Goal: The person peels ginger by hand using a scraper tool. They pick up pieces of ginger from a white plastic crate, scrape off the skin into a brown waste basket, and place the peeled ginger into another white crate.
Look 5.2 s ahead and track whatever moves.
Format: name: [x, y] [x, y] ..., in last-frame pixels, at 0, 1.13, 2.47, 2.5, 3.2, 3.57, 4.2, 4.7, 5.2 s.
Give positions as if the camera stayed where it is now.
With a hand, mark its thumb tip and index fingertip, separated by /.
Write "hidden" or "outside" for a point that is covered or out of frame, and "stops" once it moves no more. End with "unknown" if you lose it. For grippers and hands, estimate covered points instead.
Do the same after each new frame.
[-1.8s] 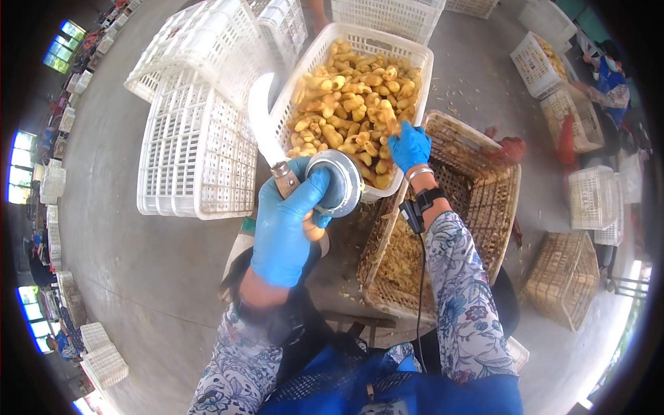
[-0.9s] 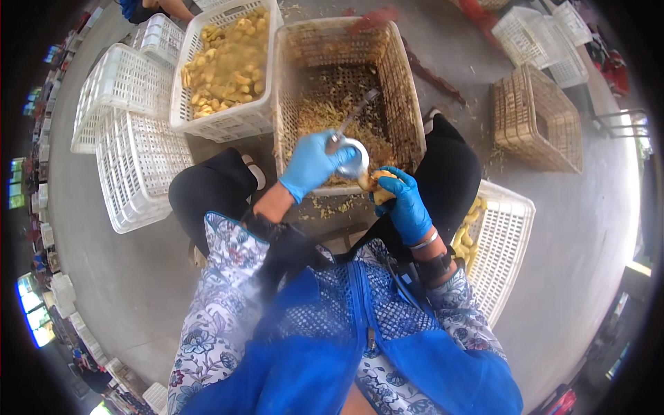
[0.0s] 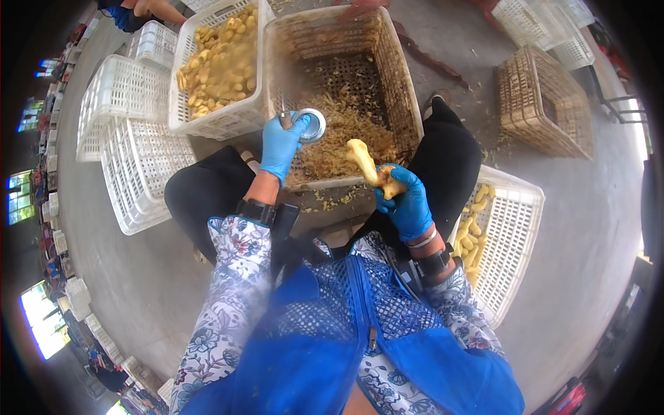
curved knife with wooden handle: [285, 116] [343, 166] [321, 154] [319, 154] [257, 124] [298, 145] [313, 151] [291, 128] [298, 123]
round metal scraper: [308, 126] [335, 173] [356, 153] [358, 153] [286, 139] [319, 171] [342, 165] [320, 135] [323, 132]
long ginger piece: [363, 161] [376, 143] [328, 127] [330, 123] [276, 115] [330, 148] [369, 166] [363, 169] [370, 171]
small ginger chunk: [391, 186] [381, 179] [376, 169] [378, 169] [352, 141] [351, 143] [348, 145] stops
left hand: [312, 119]/[307, 122] [345, 173]/[336, 161] [354, 151]/[350, 142] [356, 151]/[352, 141] [280, 131]/[284, 125] [320, 158]/[333, 156] [336, 160]/[339, 162] [324, 133]/[324, 137] [329, 129]/[322, 129]
right hand: [396, 170]/[383, 173] [386, 176]/[378, 163] [387, 155]/[375, 159] [388, 155]/[375, 158] [356, 139]/[358, 131] [348, 142]/[324, 144] [374, 169]/[372, 152] [367, 189]/[357, 174] [366, 185]/[363, 173]

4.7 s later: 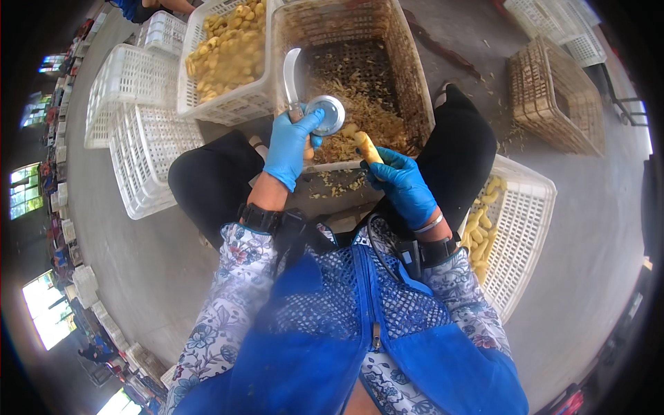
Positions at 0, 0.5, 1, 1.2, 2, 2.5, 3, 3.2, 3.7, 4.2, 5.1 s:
curved knife with wooden handle: [295, 108] [303, 104] [351, 115] [310, 99] [362, 121] [319, 104] [334, 109] [359, 122] [310, 105] [355, 132] [345, 118]
round metal scraper: [325, 115] [328, 113] [368, 135] [336, 111] [377, 141] [339, 114] [359, 125] [369, 142] [334, 115] [375, 150] [366, 137]
long ginger piece: [368, 149] [376, 153] [383, 163] [383, 157] [390, 168] [389, 162] [388, 159] [382, 169] [382, 159] [386, 172] [378, 167]
left hand: [328, 113]/[329, 118] [334, 110]/[328, 111] [364, 120]/[354, 118] [339, 105]/[334, 109] [371, 128]/[358, 126] [350, 111]/[341, 112] [358, 115]/[351, 119] [366, 131]/[355, 124] [343, 113]/[336, 110] [376, 142]/[372, 139] [355, 126]/[347, 122]
right hand: [372, 170]/[363, 155] [371, 167]/[370, 156] [385, 159]/[375, 160] [388, 159]/[377, 166] [394, 159]/[378, 160] [402, 156]/[384, 168] [391, 160]/[375, 158] [371, 175]/[374, 163] [382, 172]/[376, 163] [370, 178]/[377, 159] [368, 175]/[373, 165]

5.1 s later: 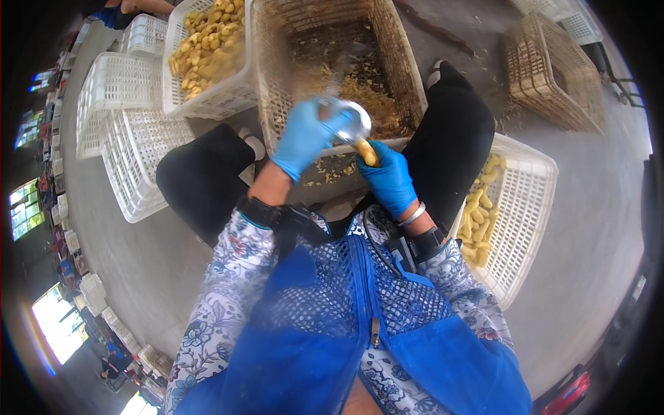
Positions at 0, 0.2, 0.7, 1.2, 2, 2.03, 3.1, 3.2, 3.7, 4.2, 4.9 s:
curved knife with wooden handle: [327, 104] [312, 105] [334, 109] [315, 103] [313, 98] [326, 100] [325, 109] [321, 115] [321, 122] [288, 105] [314, 105]
round metal scraper: [351, 121] [331, 118] [354, 129] [336, 113] [337, 111] [349, 117] [354, 131] [350, 134] [352, 136] [311, 112] [334, 116]
long ginger piece: [366, 151] [359, 150] [373, 152] [367, 144] [367, 146] [369, 147] [366, 158] [367, 157] [381, 146] [379, 150] [363, 148]
left hand: [338, 111]/[331, 107] [336, 115]/[326, 112] [344, 113]/[337, 110] [337, 109]/[329, 108] [340, 105]/[329, 103] [348, 111]/[337, 108] [348, 119]/[355, 119] [348, 126]/[355, 126] [348, 129]/[349, 129] [318, 104]/[310, 106] [335, 111]/[328, 109]
right hand: [356, 161]/[361, 150] [357, 163]/[362, 154] [359, 160]/[364, 150] [358, 158]/[359, 153] [357, 160]/[359, 154] [357, 159]/[358, 154] [362, 167]/[355, 168] [364, 165]/[356, 161] [389, 139]/[370, 146] [390, 139]/[372, 146] [367, 154]/[357, 154]

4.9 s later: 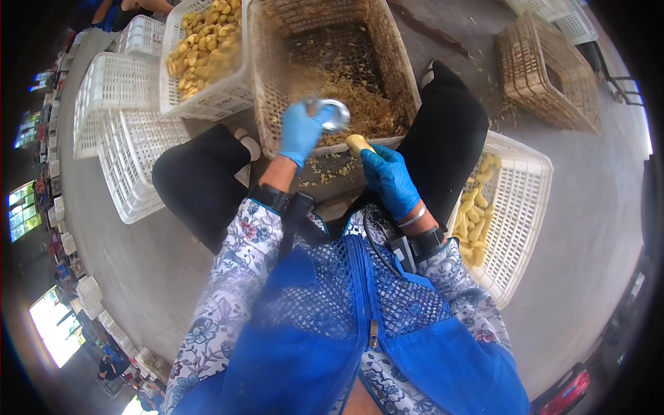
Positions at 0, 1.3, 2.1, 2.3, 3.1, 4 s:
curved knife with wooden handle: [312, 104] [335, 119] [329, 114] [293, 102] [327, 111] [343, 125]
round metal scraper: [332, 115] [363, 138] [345, 130] [320, 110] [350, 130] [358, 141]
long ginger piece: [360, 146] [370, 160] [365, 152] [362, 150] [361, 154] [371, 157]
left hand: [332, 110]/[326, 108] [360, 126]/[358, 123] [349, 125]/[338, 116] [322, 106]/[315, 107] [341, 116]/[333, 119] [354, 127]/[346, 120]
right hand: [364, 152]/[354, 152] [362, 160]/[357, 154] [354, 160]/[353, 155] [353, 161]/[354, 154] [351, 164]/[357, 153] [359, 164]/[353, 156]

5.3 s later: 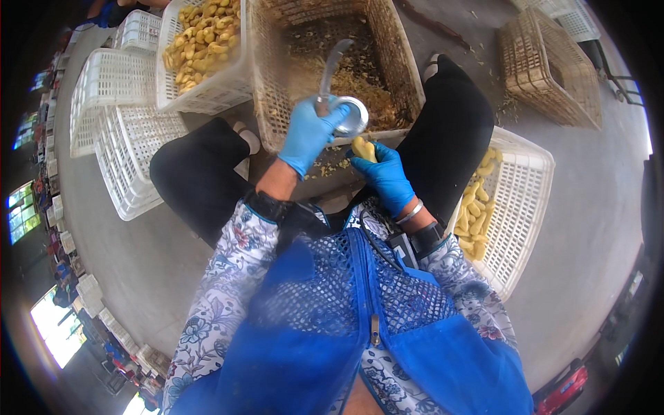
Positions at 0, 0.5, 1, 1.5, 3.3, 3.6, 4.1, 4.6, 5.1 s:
curved knife with wooden handle: [323, 101] [330, 111] [329, 106] [321, 107] [324, 109] [326, 110] [335, 111] [332, 104] [276, 75]
round metal scraper: [348, 116] [351, 128] [357, 122] [350, 125] [353, 123] [355, 127] [354, 122] [352, 123] [299, 85]
left hand: [346, 108]/[339, 108] [350, 118]/[341, 116] [352, 112]/[355, 114] [346, 117]/[348, 116] [350, 114]/[354, 118] [352, 116]/[355, 121] [356, 118]/[348, 108] [354, 117]/[345, 111] [313, 86]/[303, 84]
right hand: [353, 159]/[352, 149] [356, 157]/[359, 146] [354, 164]/[354, 150] [347, 167]/[350, 156] [359, 156]/[362, 139] [360, 156]/[364, 139] [359, 156]/[361, 144] [357, 155]/[361, 143] [364, 159]/[359, 158]

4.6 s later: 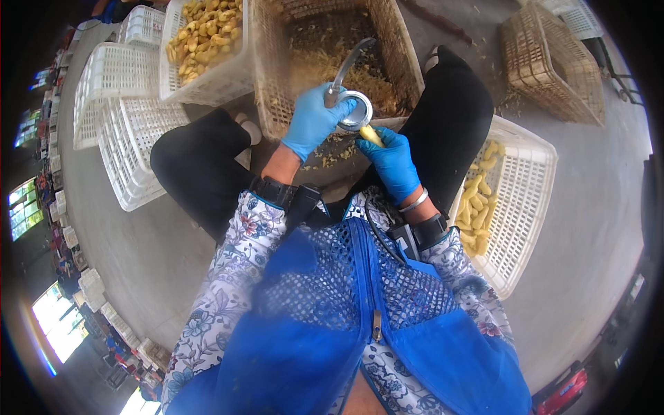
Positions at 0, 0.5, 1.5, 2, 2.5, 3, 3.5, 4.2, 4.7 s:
curved knife with wooden handle: [333, 92] [278, 64] [296, 68] [270, 69] [297, 88] [304, 78] [319, 84] [308, 83] [320, 91]
round metal scraper: [353, 111] [301, 75] [325, 80] [306, 76] [329, 96] [335, 89] [352, 96] [338, 97] [353, 99]
long ginger piece: [370, 136] [370, 135] [374, 132] [379, 134] [382, 125] [383, 137] [381, 141] [383, 139] [393, 138]
left hand: [355, 105]/[346, 99] [315, 75]/[305, 74] [318, 72]/[312, 75] [302, 68]/[301, 73] [324, 87]/[325, 92] [338, 80]/[339, 86] [353, 94]/[356, 96] [338, 89]/[337, 94] [350, 93]/[344, 88]
right hand: [357, 143]/[362, 132] [364, 146]/[359, 146] [364, 144]/[361, 137] [368, 147]/[366, 126] [372, 137]/[362, 131] [394, 130]/[365, 157] [392, 129]/[365, 143] [392, 132]/[371, 142] [405, 125]/[376, 139]

